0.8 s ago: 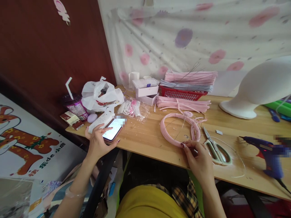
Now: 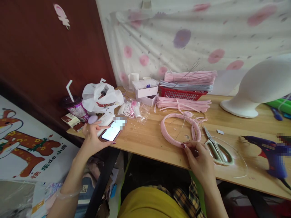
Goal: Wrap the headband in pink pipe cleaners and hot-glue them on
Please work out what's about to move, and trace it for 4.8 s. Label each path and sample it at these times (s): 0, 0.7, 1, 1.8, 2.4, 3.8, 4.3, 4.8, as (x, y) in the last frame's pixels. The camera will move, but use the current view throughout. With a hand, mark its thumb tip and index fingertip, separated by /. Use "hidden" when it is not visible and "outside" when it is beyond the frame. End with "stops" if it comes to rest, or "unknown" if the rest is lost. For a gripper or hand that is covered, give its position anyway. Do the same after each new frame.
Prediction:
smartphone with lit screen: (112, 130) (113, 130) (113, 130) (113, 130) (114, 129) (116, 128) (117, 126) (118, 124)

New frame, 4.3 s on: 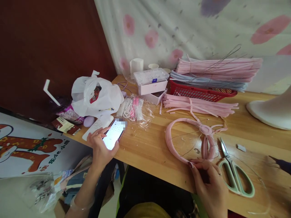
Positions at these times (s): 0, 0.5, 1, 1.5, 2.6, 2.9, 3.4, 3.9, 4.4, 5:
pink pipe-cleaner-covered headband: (168, 136) (169, 136) (165, 130) (164, 127) (164, 124) (163, 124) (162, 124) (161, 124) (158, 124) (158, 125)
right hand: (192, 166)/(194, 168) (192, 165)/(193, 168) (191, 156)/(190, 159) (193, 151)/(192, 153) (192, 147)/(191, 150) (192, 149)/(192, 150) (189, 149)/(188, 151) (186, 149)/(186, 151) (184, 148)/(183, 151) (185, 148)/(190, 152)

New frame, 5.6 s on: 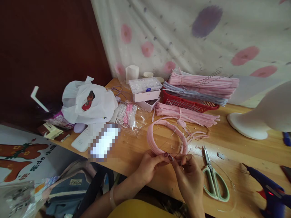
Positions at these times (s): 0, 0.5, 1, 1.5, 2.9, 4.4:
left hand: (169, 155)/(168, 156) (167, 156)/(165, 154) (168, 155)/(166, 154) (168, 161)/(163, 156) (169, 161)/(167, 159) (162, 151)/(159, 157)
right hand: (171, 158)/(182, 166) (173, 158)/(181, 167) (172, 158)/(178, 159) (174, 158)/(172, 158) (172, 158)/(171, 162) (168, 157)/(165, 156)

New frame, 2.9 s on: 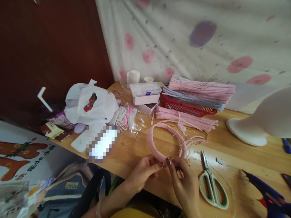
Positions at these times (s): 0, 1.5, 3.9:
pink pipe-cleaner-covered headband: (150, 137) (147, 134) (181, 132)
left hand: (166, 164)/(165, 162) (159, 154)/(157, 159) (188, 182)/(180, 177)
right hand: (169, 161)/(169, 166) (165, 160)/(163, 160) (184, 159)/(184, 163)

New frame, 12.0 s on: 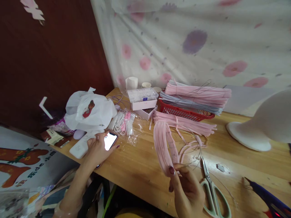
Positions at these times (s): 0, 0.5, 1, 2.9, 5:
pink pipe-cleaner-covered headband: (161, 139) (155, 141) (153, 142) hidden hidden
left hand: (114, 143)/(107, 133) (92, 159)/(84, 160) (100, 176)/(89, 166) unknown
right hand: (170, 169)/(171, 175) (166, 170)/(166, 173) (166, 171)/(166, 174) unknown

